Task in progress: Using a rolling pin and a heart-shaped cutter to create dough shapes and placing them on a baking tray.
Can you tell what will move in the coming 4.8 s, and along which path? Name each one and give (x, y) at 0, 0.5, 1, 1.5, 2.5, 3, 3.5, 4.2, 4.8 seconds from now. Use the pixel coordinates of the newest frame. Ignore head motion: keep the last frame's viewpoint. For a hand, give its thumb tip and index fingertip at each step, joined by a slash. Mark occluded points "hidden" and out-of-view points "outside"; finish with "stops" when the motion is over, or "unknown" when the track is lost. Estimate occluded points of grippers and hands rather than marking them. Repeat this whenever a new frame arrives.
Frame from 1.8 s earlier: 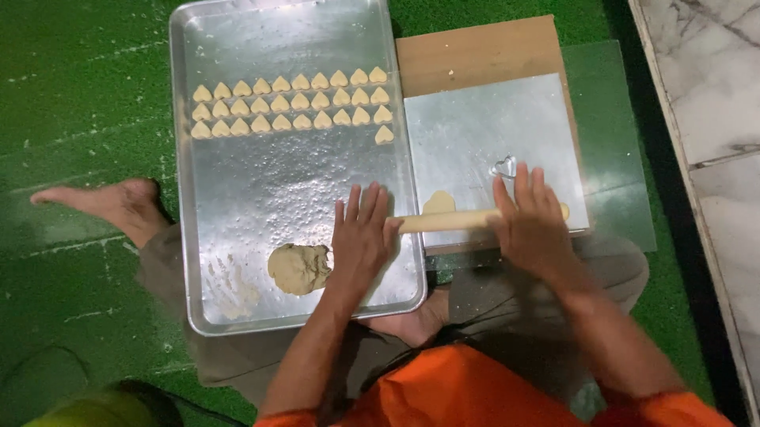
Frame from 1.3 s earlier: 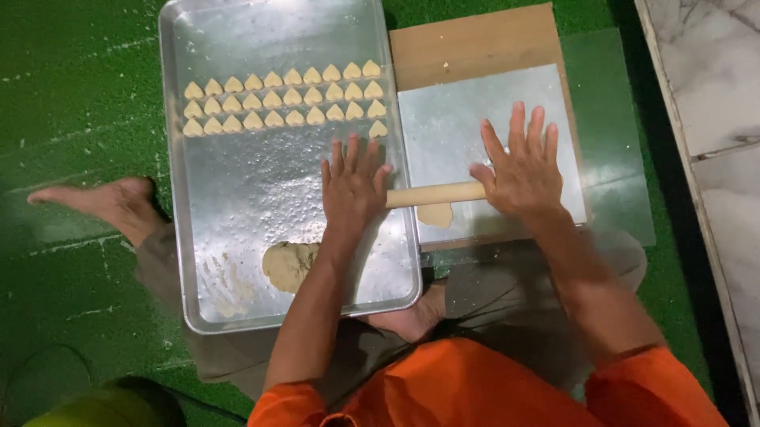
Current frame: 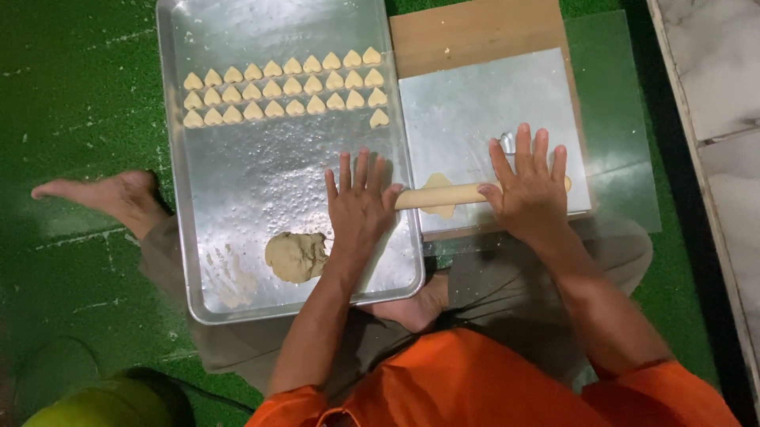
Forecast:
wooden rolling pin: (454, 195) (457, 207) (442, 181) (458, 209) (385, 325) (421, 289) (454, 259) stops
heart-shaped metal cutter: (508, 144) (508, 144) (508, 144) (508, 144) (492, 169) (487, 189) (461, 224) (434, 251) (442, 211)
left hand: (403, 185)/(382, 157) (405, 219)/(383, 181) (390, 151)/(374, 126) (398, 221)/(391, 194) (331, 375)/(352, 335) (390, 337)/(400, 313) (412, 303)/(422, 281) (427, 264)/(430, 260) (436, 222)/(439, 220)
right hand: (480, 184)/(492, 143) (490, 214)/(500, 171) (473, 153)/(485, 114) (486, 227)/(495, 188) (495, 173)/(494, 165) (488, 201)/(485, 199) (466, 227)/(461, 227) (457, 245)/(452, 241) (442, 222)/(443, 218)

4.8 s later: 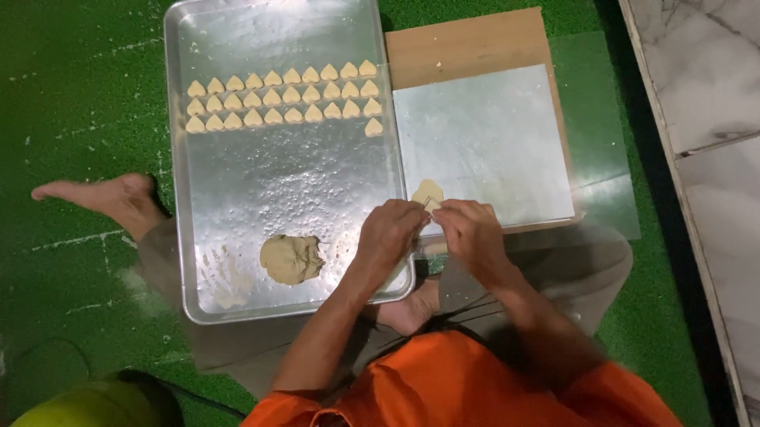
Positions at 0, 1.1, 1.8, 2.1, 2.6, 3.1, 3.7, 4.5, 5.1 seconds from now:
heart-shaped metal cutter: (431, 206) (429, 192) (428, 187) (426, 179) (430, 195) (432, 204) (434, 207) (434, 214) (438, 205)
small piece of dough: (427, 195) (427, 195) (427, 195) (427, 195) (427, 195) (427, 195) (427, 195) (435, 218) (440, 223)
left hand: (427, 218)/(429, 216) (425, 200)/(423, 183) (426, 196)/(429, 182) (427, 189)/(428, 176) (429, 200)/(429, 186) (430, 216)/(417, 179) (431, 218)/(421, 189) (425, 223)/(423, 199) (433, 236)/(434, 229)
right hand: (433, 220)/(434, 216) (436, 200)/(436, 185) (433, 191)/(430, 185) (429, 182)/(426, 182) (435, 178)/(429, 171) (436, 182)/(437, 188) (443, 186)/(442, 193) (439, 237)/(434, 238) (454, 219)/(459, 206)

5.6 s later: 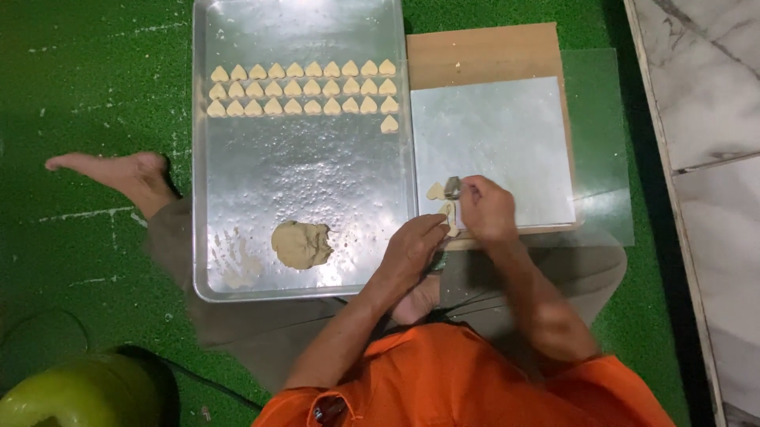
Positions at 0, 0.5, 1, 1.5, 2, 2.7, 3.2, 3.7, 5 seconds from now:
heart-shaped metal cutter: (452, 187) (511, 178) stops
small piece of dough: (449, 219) (458, 215) (480, 204) (502, 193) stops
heart-shaped dough cutout: (435, 191) (435, 191) (435, 191) (435, 191) (438, 193) (437, 194) (434, 196) (434, 193) (351, 197)
left hand: (445, 236)/(450, 228) (431, 214)/(428, 196) (436, 200)/(430, 184) (438, 206)/(432, 186) (439, 207)/(437, 184) (439, 209)/(437, 182) (436, 208)/(436, 191) (435, 201)/(433, 185) (361, 205)/(355, 185)
right hand: (463, 191)/(464, 189) (441, 214)/(461, 181) (440, 208)/(451, 186) (442, 201)/(443, 186) (443, 203)/(440, 187) (441, 204)/(438, 188) (441, 199)/(439, 192) (446, 186)/(439, 178) (419, 217)/(416, 201)

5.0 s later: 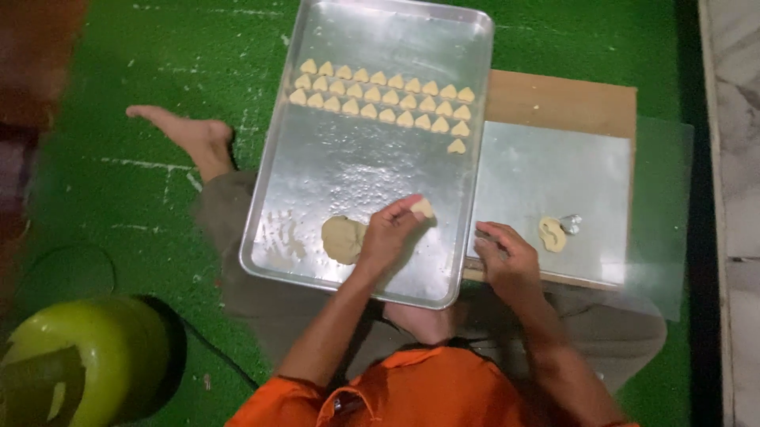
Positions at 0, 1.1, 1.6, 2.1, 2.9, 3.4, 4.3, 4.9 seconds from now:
heart-shaped metal cutter: (570, 224) (570, 224) (570, 224) (570, 224) (570, 224) (567, 219) (578, 191) (578, 191)
small piece of dough: (552, 234) (552, 234) (552, 234) (552, 234) (485, 277) (436, 276) (431, 282) (347, 221)
heart-shaped dough cutout: (423, 208) (434, 140) (437, 141) (430, 129) stops
left hand: (424, 217)/(420, 197) (432, 147)/(430, 137) (435, 147)/(432, 138) (436, 150)/(439, 129) (503, 293)/(500, 261) (447, 283)/(454, 266) (426, 290)/(420, 259) (345, 238)/(332, 210)
right hand: (477, 241)/(476, 225) (515, 252)/(511, 246) (515, 253)/(510, 248) (520, 258)/(516, 252) (497, 282)/(503, 275) (560, 236)/(557, 220) (440, 292)/(425, 277) (350, 224)/(341, 211)

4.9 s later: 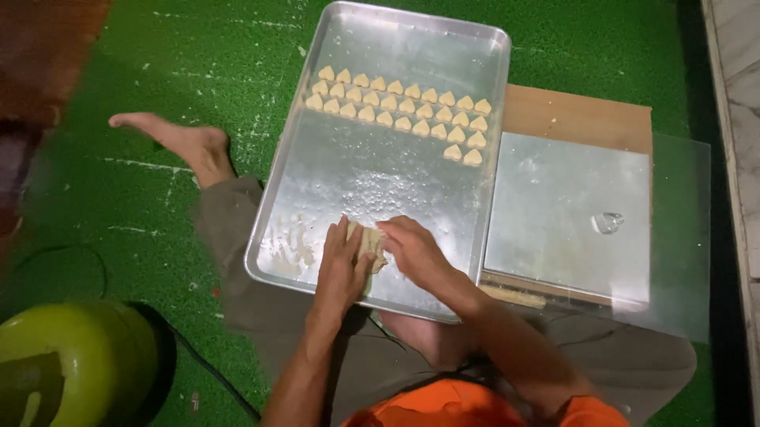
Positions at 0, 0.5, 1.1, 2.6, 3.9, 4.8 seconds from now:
small piece of dough: (373, 241) (369, 245) hidden (448, 272) (470, 269) (448, 259)
left hand: (372, 257)/(360, 228) (370, 262)/(361, 226) (369, 250)/(367, 227) (447, 288)/(454, 263) (470, 279)/(481, 257) (438, 254)/(446, 259)
right hand: (382, 242)/(374, 228) (366, 247)/(364, 239) (374, 247)/(370, 239) (458, 277)/(451, 268) (475, 282)/(469, 262) (455, 274)/(465, 271)

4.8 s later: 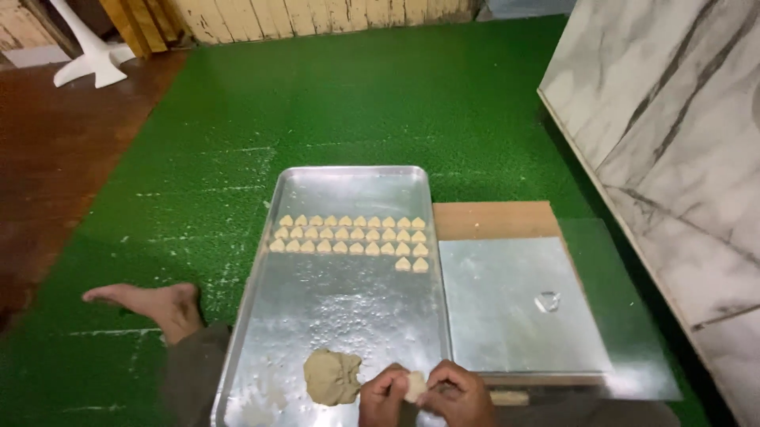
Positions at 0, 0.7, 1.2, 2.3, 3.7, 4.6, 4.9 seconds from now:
small piece of dough: (414, 385) (411, 371) (423, 393) (429, 404) (430, 380) (440, 373) (437, 377)
left hand: (403, 382)/(412, 386) (412, 382)/(407, 370) (411, 384)/(420, 393) (419, 391)/(428, 413) (416, 370)/(430, 379) (448, 387)/(437, 385) (431, 376)/(436, 373)
right hand: (423, 400)/(432, 394) (414, 392)/(419, 363) (427, 408)/(420, 389) (429, 416)/(426, 396) (437, 383)/(430, 373) (442, 380)/(437, 356) (441, 383)/(442, 362)

